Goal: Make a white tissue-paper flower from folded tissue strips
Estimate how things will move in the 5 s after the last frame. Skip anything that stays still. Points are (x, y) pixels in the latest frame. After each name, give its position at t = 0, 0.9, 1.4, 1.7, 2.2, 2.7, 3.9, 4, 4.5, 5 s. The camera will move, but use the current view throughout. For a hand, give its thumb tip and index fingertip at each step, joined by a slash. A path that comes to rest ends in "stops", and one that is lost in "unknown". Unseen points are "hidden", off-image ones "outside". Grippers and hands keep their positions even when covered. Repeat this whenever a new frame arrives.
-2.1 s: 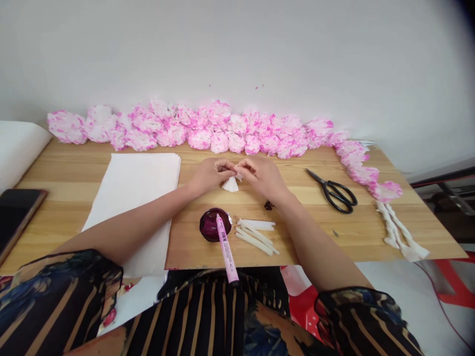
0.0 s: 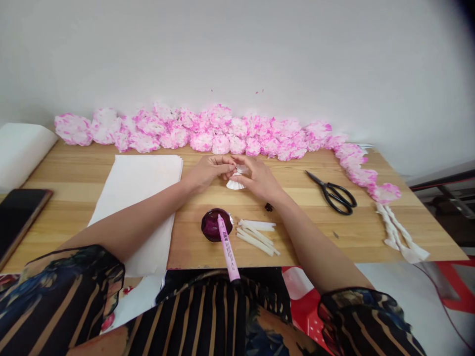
left hand: (237, 168)/(234, 169) (234, 167)/(237, 171) (239, 169)/(243, 162) (242, 174)/(244, 150) (241, 175)/(242, 153) (242, 175)/(247, 164) (243, 169)/(249, 162) (243, 169)/(247, 165) (241, 167)/(239, 168) (244, 170)/(241, 172)
right hand: (231, 176)/(230, 157) (232, 172)/(235, 175) (234, 172)/(234, 177) (238, 169)/(236, 172) (238, 167)/(238, 172) (239, 166)/(240, 170) (242, 162)/(243, 169) (243, 162)/(243, 170) (252, 150)/(243, 154) (239, 166)/(241, 169)

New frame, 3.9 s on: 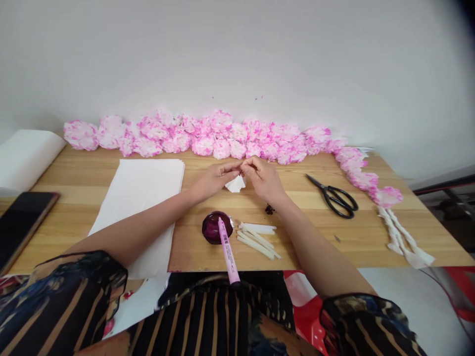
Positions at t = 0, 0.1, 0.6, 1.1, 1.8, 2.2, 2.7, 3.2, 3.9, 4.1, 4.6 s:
left hand: (243, 173)/(249, 166) (243, 173)/(248, 169) (241, 171)/(239, 172) (244, 174)/(242, 176) (238, 167)/(237, 170) (235, 167)/(235, 171) (235, 174)/(237, 177) (238, 174)/(238, 178) (233, 174)/(237, 178) stops
right hand: (243, 166)/(243, 173) (243, 166)/(244, 173) (252, 155)/(243, 158) (239, 170)/(241, 172) (239, 166)/(242, 173) (242, 166)/(244, 171) (239, 172)/(238, 175) (240, 170)/(242, 171) (240, 172)/(235, 174) (241, 172)/(238, 177) (240, 172)/(240, 176)

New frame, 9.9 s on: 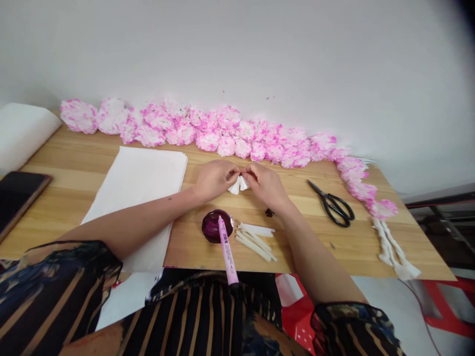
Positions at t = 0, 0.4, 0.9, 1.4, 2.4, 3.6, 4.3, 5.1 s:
pleated white tissue strip with black tie: (238, 184) (241, 183) (241, 183) (243, 182) (237, 171) (240, 169) (240, 169) (245, 165)
left hand: (237, 172)/(236, 177) (239, 171)/(236, 175) (234, 173)/(231, 179) (234, 170)/(231, 179) (234, 166)/(233, 169) (241, 164)/(235, 164) (241, 173)/(245, 165) (238, 167)/(240, 165)
right hand: (244, 174)/(242, 177) (244, 172)/(245, 178) (242, 171)/(247, 179) (242, 172)/(242, 175) (246, 181)/(238, 157) (250, 162)/(248, 162) (246, 172)/(242, 167) (246, 169)/(245, 156)

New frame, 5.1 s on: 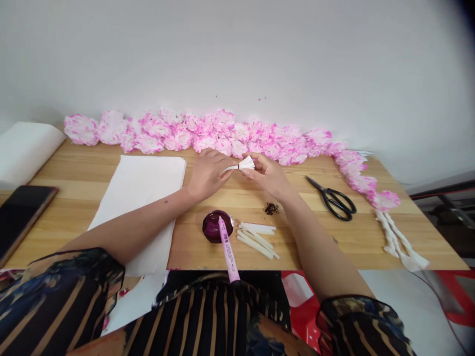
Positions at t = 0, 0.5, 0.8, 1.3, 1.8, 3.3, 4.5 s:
pleated white tissue strip with black tie: (241, 165) (244, 166) (240, 170) (237, 171) (240, 167) (236, 168) (234, 175)
left hand: (235, 168)/(237, 166) (238, 170)/(237, 173) (237, 172)/(238, 172) (234, 170)/(231, 174) (233, 171)/(235, 159) (235, 165)/(236, 169) (237, 167)/(233, 168)
right hand: (242, 170)/(241, 157) (245, 171)/(241, 155) (241, 174)/(235, 161) (239, 173)/(240, 174) (245, 169)/(241, 166) (240, 169)/(240, 172) (237, 171)/(236, 171)

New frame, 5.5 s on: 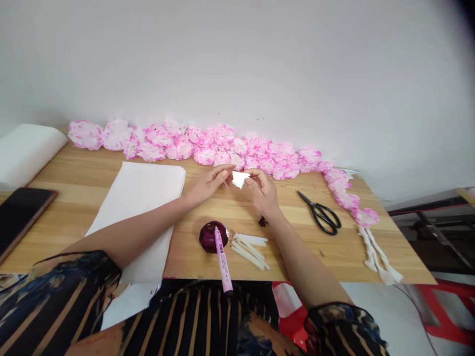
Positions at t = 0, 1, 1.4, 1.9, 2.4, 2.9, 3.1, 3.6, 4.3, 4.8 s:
left hand: (231, 172)/(238, 169) (236, 183)/(239, 176) (239, 185)/(238, 179) (239, 183)/(239, 183) (238, 181)/(235, 175) (235, 180)/(234, 181) (237, 181)/(235, 179) (234, 181)/(235, 176) (236, 186)/(236, 189) (230, 178)/(231, 176)
right hand: (246, 177)/(243, 175) (236, 184)/(235, 179) (238, 184)/(236, 181) (241, 181)/(239, 182) (237, 182)/(243, 177) (241, 182)/(242, 175) (238, 182)/(242, 174) (238, 182)/(236, 173) (241, 182)/(239, 178) (242, 180)/(240, 176)

